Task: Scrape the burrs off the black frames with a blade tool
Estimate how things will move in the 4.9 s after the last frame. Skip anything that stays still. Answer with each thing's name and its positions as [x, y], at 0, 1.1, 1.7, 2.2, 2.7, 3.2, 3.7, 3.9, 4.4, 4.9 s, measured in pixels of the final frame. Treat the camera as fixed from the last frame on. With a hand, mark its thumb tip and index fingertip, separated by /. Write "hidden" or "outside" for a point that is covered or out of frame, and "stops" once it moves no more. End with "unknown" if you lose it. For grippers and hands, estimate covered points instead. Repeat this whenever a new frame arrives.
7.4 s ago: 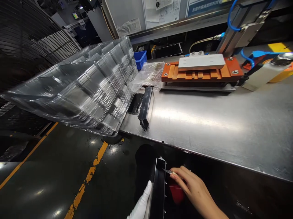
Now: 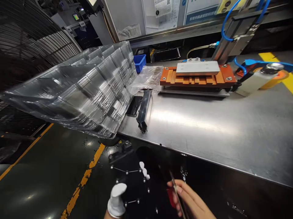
black plastic frame: [130, 179] [161, 183] [161, 187] [155, 181] [155, 181] [151, 178] [136, 176] stops
metal blade tool: [177, 195] [181, 176] [179, 183] [177, 189] [178, 189] [179, 189] [169, 198] [167, 201] [172, 182] [181, 179]
left hand: [124, 184]/[141, 166] [156, 195]/[155, 166] [157, 201]/[154, 168] [149, 191]/[149, 166] [149, 191]/[148, 165] [145, 184]/[146, 162] [136, 177]/[150, 161] [136, 176]/[151, 162] [136, 179]/[152, 163] [137, 179]/[153, 164]
right hand: [176, 185]/[165, 185] [181, 177]/[176, 182] [183, 173]/[177, 178] [178, 188]/[171, 193] unknown

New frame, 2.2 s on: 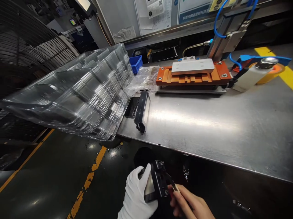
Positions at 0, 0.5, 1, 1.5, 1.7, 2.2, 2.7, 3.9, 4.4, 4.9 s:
black plastic frame: [154, 182] [154, 182] [151, 179] [135, 177] [136, 178] [136, 178] [135, 179] [138, 180] [147, 185] [148, 184]
metal blade tool: [175, 189] [177, 189] [178, 189] [169, 199] [168, 201] [171, 182] [180, 179] [166, 200] [173, 191] [173, 195]
left hand: [149, 192]/[147, 167] [149, 193]/[147, 166] [145, 186]/[145, 163] [135, 178]/[149, 162] [135, 177]/[150, 162] [136, 180]/[151, 164] [137, 180]/[152, 165] [131, 189]/[142, 184] [147, 197]/[159, 193] [147, 202]/[160, 203]

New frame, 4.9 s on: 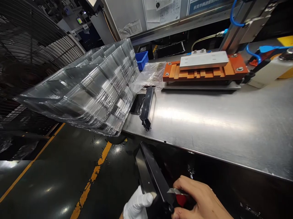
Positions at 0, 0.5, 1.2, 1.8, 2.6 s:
black plastic frame: [154, 179] [153, 179] [150, 180] [152, 180] [147, 170]
metal blade tool: [179, 192] [181, 198] [180, 182] [177, 178] [175, 181]
left hand: [154, 196]/[166, 199] [152, 193]/[164, 194] [152, 179]/[159, 181] [152, 176]/[160, 175] [149, 172]/[154, 168]
right hand: [168, 212]/[180, 204] [168, 207]/[184, 206] [168, 186]/[180, 188] [171, 182]/[176, 183] [165, 194]/[168, 187]

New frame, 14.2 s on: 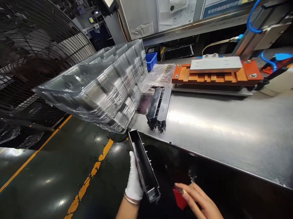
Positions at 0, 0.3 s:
left hand: [132, 151]/[144, 153] [138, 153]/[150, 153]

